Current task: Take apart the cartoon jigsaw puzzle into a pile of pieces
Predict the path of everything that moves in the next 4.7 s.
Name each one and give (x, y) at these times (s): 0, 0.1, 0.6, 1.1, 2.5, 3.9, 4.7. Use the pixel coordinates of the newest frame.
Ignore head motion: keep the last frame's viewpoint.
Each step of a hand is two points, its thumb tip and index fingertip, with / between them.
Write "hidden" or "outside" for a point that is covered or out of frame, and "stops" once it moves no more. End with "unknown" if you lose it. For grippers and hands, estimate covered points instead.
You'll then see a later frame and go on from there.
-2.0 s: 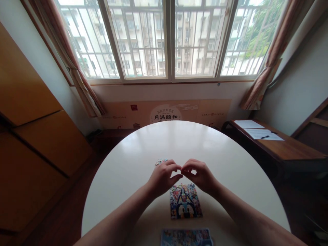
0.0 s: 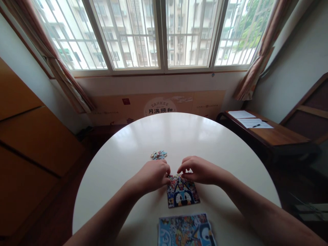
small jigsaw piece: (169, 178) (169, 177) (169, 176) (170, 175) (154, 152) hidden hidden
small jigsaw piece: hidden hidden hidden hidden (172, 176) (163, 157) (154, 154)
left hand: (170, 182)/(170, 179) (169, 182)/(170, 178) (169, 181)/(168, 177) (169, 178)/(171, 176) (154, 151)/(153, 152) (163, 160)/(164, 159) (154, 152)/(153, 153)
right hand: (185, 176)/(177, 177) (186, 178)/(177, 180) (186, 183)/(175, 185) (185, 182)/(176, 185) (183, 183)/(175, 184) (186, 183)/(179, 184) (186, 182)/(179, 185)

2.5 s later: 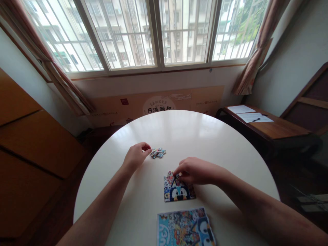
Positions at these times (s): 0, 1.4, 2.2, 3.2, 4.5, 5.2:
small jigsaw piece: (170, 174) (160, 155) (152, 152) hidden hidden hidden
small jigsaw piece: hidden hidden hidden (176, 173) (153, 152) hidden
left hand: (152, 149)/(151, 150) (160, 158)/(161, 157) (152, 150)/(151, 152) (174, 175)/(175, 173) (155, 152)/(152, 152) (174, 170)/(174, 167)
right hand: (181, 179)/(173, 181) (183, 179)/(177, 181) (184, 179)/(177, 181) (188, 176)/(182, 179) (190, 179)/(183, 181) (188, 164)/(184, 165)

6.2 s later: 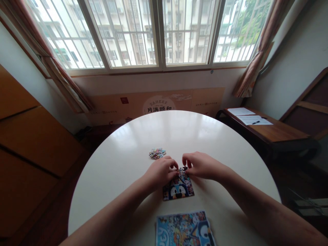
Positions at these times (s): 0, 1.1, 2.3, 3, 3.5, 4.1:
small jigsaw piece: (180, 169) (179, 171) (179, 171) (179, 170) (176, 165) (153, 149)
small jigsaw piece: (185, 169) (184, 171) (184, 171) (182, 170) (181, 171) (178, 162)
left hand: (177, 173)/(178, 171) (174, 171)/(177, 172) (175, 171)/(181, 171) (176, 171)/(180, 171) (174, 165)/(177, 165) (153, 149)/(152, 149)
right hand: (189, 172)/(185, 168) (190, 172)/(188, 171) (187, 172)/(186, 172) (183, 173)/(184, 173) (182, 175)/(185, 174) (180, 160)/(176, 163)

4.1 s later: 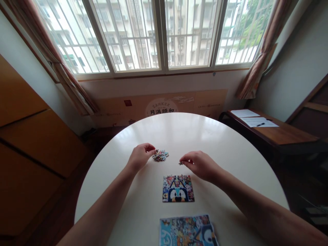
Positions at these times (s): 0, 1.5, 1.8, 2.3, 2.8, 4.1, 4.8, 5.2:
small jigsaw piece: (181, 163) (173, 159) (171, 159) (171, 159) (168, 157) hidden hidden hidden
small jigsaw piece: hidden hidden hidden hidden hidden (166, 178) (155, 158) (154, 155)
left hand: (156, 151)/(155, 151) (150, 155)/(152, 155) (153, 152)/(153, 153) (157, 152)/(161, 151) (157, 150)/(161, 150) (165, 183)/(164, 180) (156, 161)/(156, 157) (156, 155)/(154, 155)
right hand: (183, 162)/(179, 165) (180, 164)/(174, 162) (180, 162)/(175, 160) (177, 164)/(172, 156) (175, 162)/(171, 156) (183, 183)/(181, 178) stops

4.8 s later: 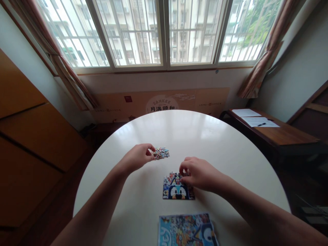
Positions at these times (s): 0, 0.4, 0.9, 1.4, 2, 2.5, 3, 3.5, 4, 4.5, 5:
small jigsaw piece: hidden hidden (171, 174) (171, 174) (172, 174) (171, 173) (160, 161) (155, 154) hidden hidden hidden
small jigsaw piece: hidden hidden (176, 175) (176, 175) (176, 174) (176, 173) (177, 165) (176, 164) (175, 163) stops
small jigsaw piece: hidden hidden (180, 175) (180, 175) (180, 174) (180, 173) (182, 166) (181, 165) stops
small jigsaw piece: hidden hidden (184, 174) (184, 174) (184, 174) (183, 174) (185, 166) (184, 166) stops
left hand: (156, 158)/(156, 154) (156, 152)/(154, 152) (169, 172)/(170, 168) (172, 177)/(173, 175) (170, 176)/(173, 174) (172, 173)/(172, 173) (161, 160)/(162, 160) (156, 153)/(156, 154) (174, 162)/(175, 163) (173, 162)/(173, 166) (172, 161)/(171, 164)
right hand: (183, 181)/(182, 177) (183, 180)/(182, 177) (189, 172)/(185, 170) (187, 177)/(184, 176) (187, 177)/(184, 173) (188, 175)/(185, 174) (187, 166)/(184, 166) (186, 166)/(184, 165) (184, 164)/(182, 164) stops

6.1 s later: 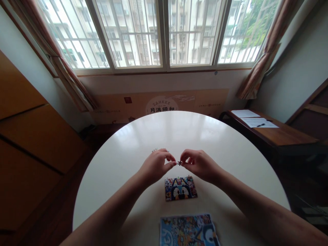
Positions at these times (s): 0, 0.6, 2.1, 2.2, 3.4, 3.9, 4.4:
left hand: (176, 163)/(176, 164) (175, 161)/(176, 164) (172, 158)/(174, 155) (177, 164)/(180, 161) (159, 151)/(162, 148) (167, 183)/(166, 180) (167, 183)/(168, 182)
right hand: (182, 164)/(181, 164) (181, 164)/(180, 164) (183, 161)/(181, 158) (180, 163)/(181, 158) (184, 166)/(181, 167) (186, 191)/(175, 190) (189, 191)/(182, 192)

